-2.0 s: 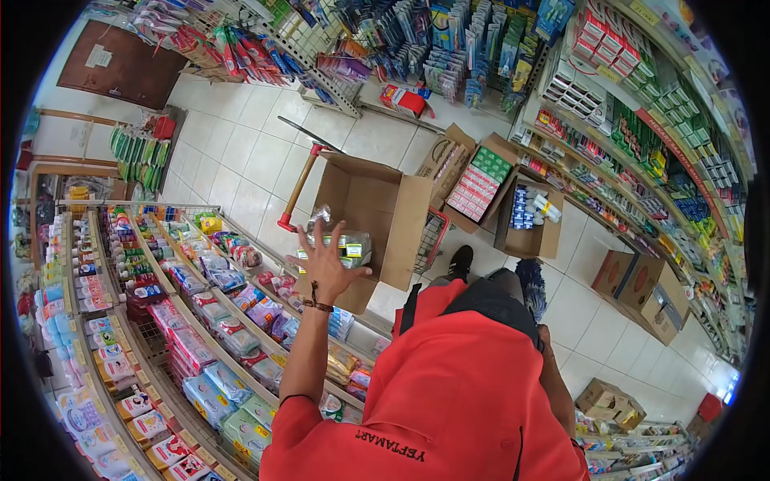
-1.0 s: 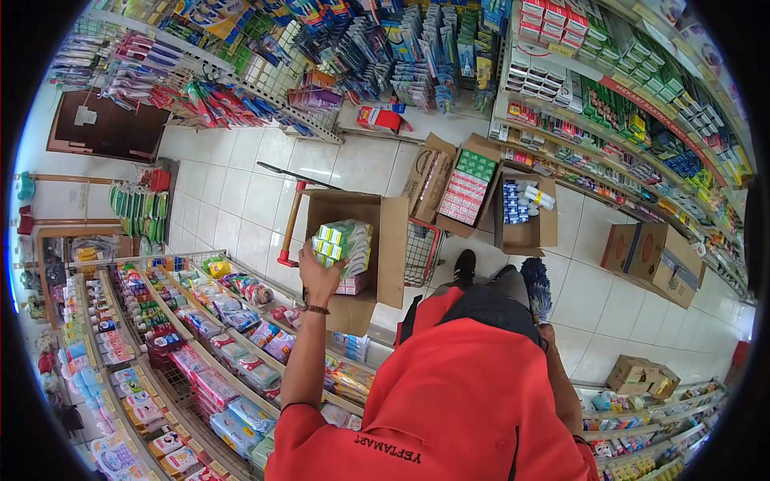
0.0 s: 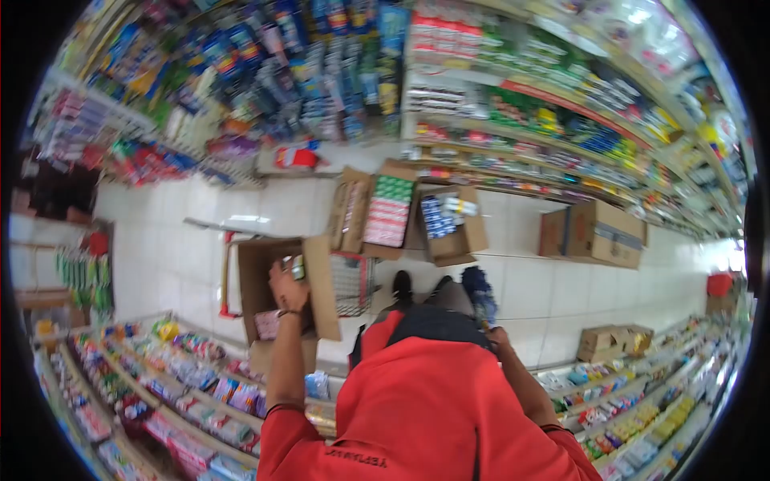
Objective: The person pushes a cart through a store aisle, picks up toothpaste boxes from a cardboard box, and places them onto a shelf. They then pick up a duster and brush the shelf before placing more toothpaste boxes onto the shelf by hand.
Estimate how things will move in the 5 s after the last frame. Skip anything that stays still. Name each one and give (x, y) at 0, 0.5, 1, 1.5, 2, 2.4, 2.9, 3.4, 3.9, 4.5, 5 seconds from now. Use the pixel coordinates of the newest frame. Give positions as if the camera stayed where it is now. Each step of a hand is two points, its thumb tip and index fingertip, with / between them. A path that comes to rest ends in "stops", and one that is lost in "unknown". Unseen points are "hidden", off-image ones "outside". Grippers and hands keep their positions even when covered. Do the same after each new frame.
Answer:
blue fluffy duster: (479, 295) (484, 296) (481, 301) (474, 303) (455, 319) (457, 366) (454, 359) (465, 350) (457, 297) (451, 230) (451, 244)
wrapped pack of green and yellow toothpaste boxes: (295, 267) (293, 274) (256, 266) stops
green and white Pepsodent toothpaste box: hidden hidden (271, 264) (277, 275) (298, 347) (307, 400) (312, 401) (334, 360) (290, 296) (265, 276) (258, 232)
left hand: (304, 278)/(291, 256) (306, 281)/(294, 258) (273, 270)/(256, 252) (234, 264)/(231, 252) (274, 304)/(283, 299) (278, 371)/(284, 365) (282, 372)/(288, 364) (311, 324)/(317, 320) (275, 261)/(280, 257) (250, 244)/(257, 241) (248, 192)/(259, 192)
right hand: (482, 333)/(486, 336) (480, 336)/(486, 341) (482, 338)/(483, 345) (474, 338)/(481, 338) (488, 341)/(491, 339) (461, 367)/(465, 365) (453, 380)/(457, 381) (460, 380)/(463, 380) (466, 329)/(469, 333) (455, 267)/(461, 278) (451, 274)/(458, 292)

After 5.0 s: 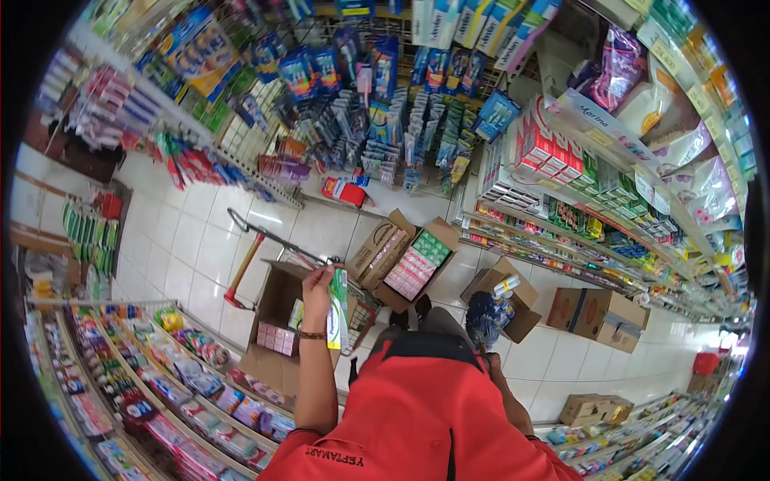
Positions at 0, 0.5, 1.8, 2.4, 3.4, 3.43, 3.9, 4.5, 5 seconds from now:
blue fluffy duster: (484, 320) (504, 310) (531, 308) (519, 347) (542, 293) (544, 293) (556, 293) (549, 279) (499, 236)
green and white Pepsodent toothpaste box: (337, 309) (391, 299) (462, 259) (477, 225) (445, 227) (445, 226) (529, 246) (535, 257) (438, 256)
left hand: (331, 266)/(340, 267) (383, 255)/(390, 261) (471, 216)/(473, 223) (492, 200)/(494, 211) (458, 198)/(460, 211) (457, 199)/(459, 211) (538, 221)/(538, 229) (539, 247)/(539, 252) (425, 246)/(432, 241)
right hand: (479, 347)/(480, 361) (500, 337)/(494, 347) (513, 337)/(510, 342) (501, 358)/(489, 372) (531, 313)/(526, 328) (532, 311)/(527, 326) (547, 314)/(538, 329) (566, 310)/(570, 304) (560, 271)/(558, 273)

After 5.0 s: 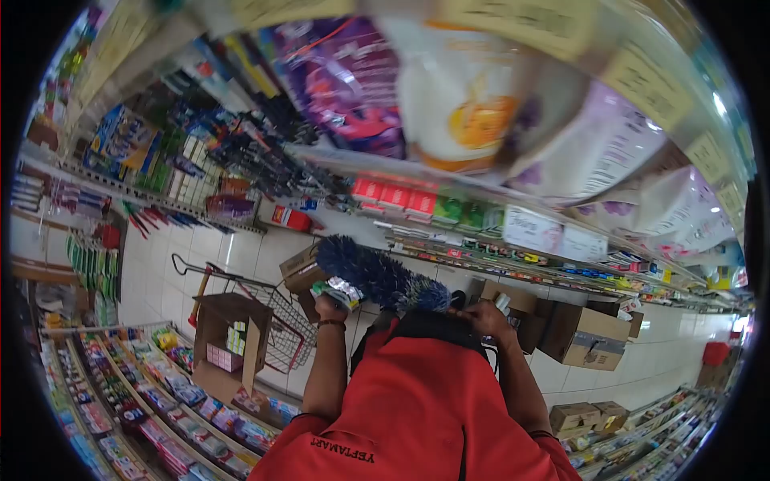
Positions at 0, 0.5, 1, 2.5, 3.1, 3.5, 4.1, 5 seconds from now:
blue fluffy duster: (383, 277) (362, 271) (370, 287) (385, 351) (365, 344) (319, 326) (365, 365) (353, 372)
wrapped pack of green and yellow toothpaste boxes: (236, 338) (236, 338) (236, 338) (236, 338) (256, 330) (239, 320) (230, 313) (231, 316)
green and white Pepsodent toothpaste box: (338, 292) (334, 290) (344, 300) (284, 342) hidden hidden hidden hidden
metal shopping cart with red trim: (282, 326) (282, 326) (282, 326) (266, 315) (244, 297) (233, 278) (227, 262) (231, 266)
large open Lux cardboard box: (231, 342) (231, 342) (231, 342) (207, 347) (233, 338) (215, 329) (210, 317) (212, 319)
left hand: (324, 283)/(332, 277) (325, 284)/(334, 281) (338, 296)/(347, 293) (286, 346)/(288, 341) (306, 355)/(305, 350) (281, 362)/(281, 359) (258, 355)/(258, 355) (264, 357)/(265, 354)
right hand: (461, 315)/(464, 315) (418, 314)/(425, 317) (422, 345)/(428, 350) (390, 393)/(391, 398) (382, 394)/(395, 393) (340, 387)/(352, 385) (378, 418)/(390, 419) (361, 423)/(374, 425)

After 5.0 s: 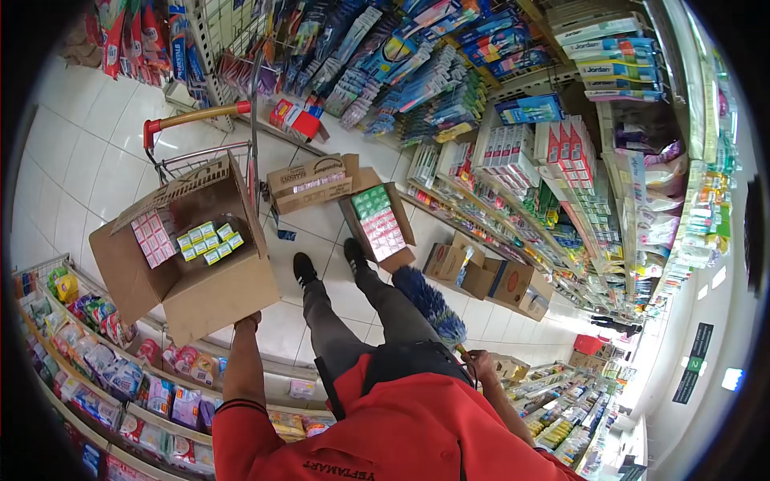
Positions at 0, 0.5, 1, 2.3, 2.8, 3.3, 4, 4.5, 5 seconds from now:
blue fluffy duster: (430, 304) (439, 267) (428, 281) (435, 293) (463, 341) (467, 324) (457, 337) (463, 330) (440, 323)
wrapped pack of green and yellow toothpaste boxes: (209, 242) (215, 236) (236, 263) (246, 253) (248, 244) (362, 246) stops
green and white Pepsodent toothpaste box: hidden hidden hidden (320, 300) (341, 279) (447, 291) hidden hidden hidden
metal shopping cart with red trim: (211, 162) (205, 160) (208, 201) (271, 227) (320, 270) (348, 240) stops
large open Lux cardboard box: (189, 247) (197, 242) (217, 276) (228, 271) (230, 259) (328, 249) stops
left hand: (259, 303)/(254, 298) (252, 303)/(247, 296) (283, 319)/(275, 308) (320, 308)/(307, 291) (346, 290)/(334, 275) (451, 304)/(442, 287) (441, 274)/(437, 270) (519, 216)/(527, 197) (517, 183)/(523, 160)
right hand: (462, 353)/(465, 353) (473, 326)/(477, 324) (463, 326)/(466, 324) (456, 341)/(456, 339) (471, 377)/(472, 381) (468, 363)/(464, 365) (455, 366)/(448, 372) (462, 368)/(456, 373) (444, 365)/(442, 369)

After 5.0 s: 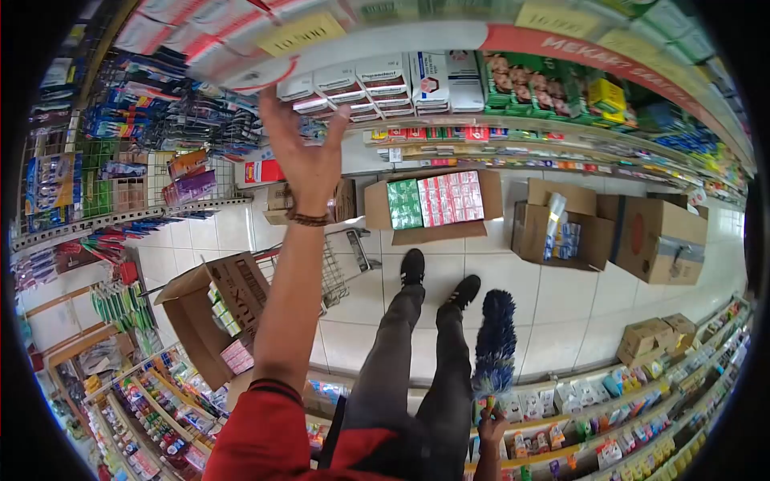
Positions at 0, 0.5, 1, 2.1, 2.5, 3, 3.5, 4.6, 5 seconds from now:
blue fluffy duster: (496, 344) (482, 298) (478, 301) (471, 303) (479, 302) (481, 299) (483, 298) (487, 302) (490, 302)
left hand: (347, 111)/(270, 85) (402, 98)/(394, 65) (409, 93)/(394, 66) (507, 16)/outside (515, 18)/outside (510, 37)/(495, 18) (612, 126)/(632, 84) (631, 139)/(650, 115) (619, 123)/(640, 99)
right hand: (484, 411)/(487, 413) (478, 367)/(486, 362) (472, 369)/(483, 363) (453, 368)/(471, 359) (462, 365)/(476, 360) (466, 362)/(480, 356) stops

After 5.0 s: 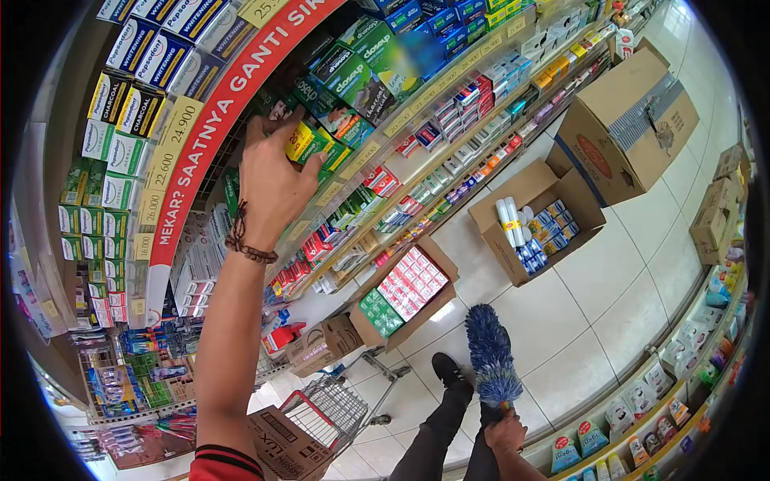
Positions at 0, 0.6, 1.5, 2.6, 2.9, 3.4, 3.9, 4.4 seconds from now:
green Closeup toothpaste box: (271, 196) (271, 196) (262, 171) (277, 193) (277, 193) (293, 178) (314, 178) (314, 178)
green Closeup toothpaste box: (257, 209) (257, 209) (257, 209) (257, 209) (257, 209) (263, 197) (269, 194) (282, 187)
green Closeup toothpaste box: (241, 227) (241, 227) (241, 227) (241, 227) (241, 224) (243, 216) (247, 208) (255, 190)
left hand: (306, 156)/(297, 112) (297, 185)/(263, 128) (217, 163)/(207, 143) (252, 142)/(246, 131) (228, 183)/(226, 176) (241, 203)/(250, 199) (244, 186)/(251, 184) (270, 199)/(273, 196)

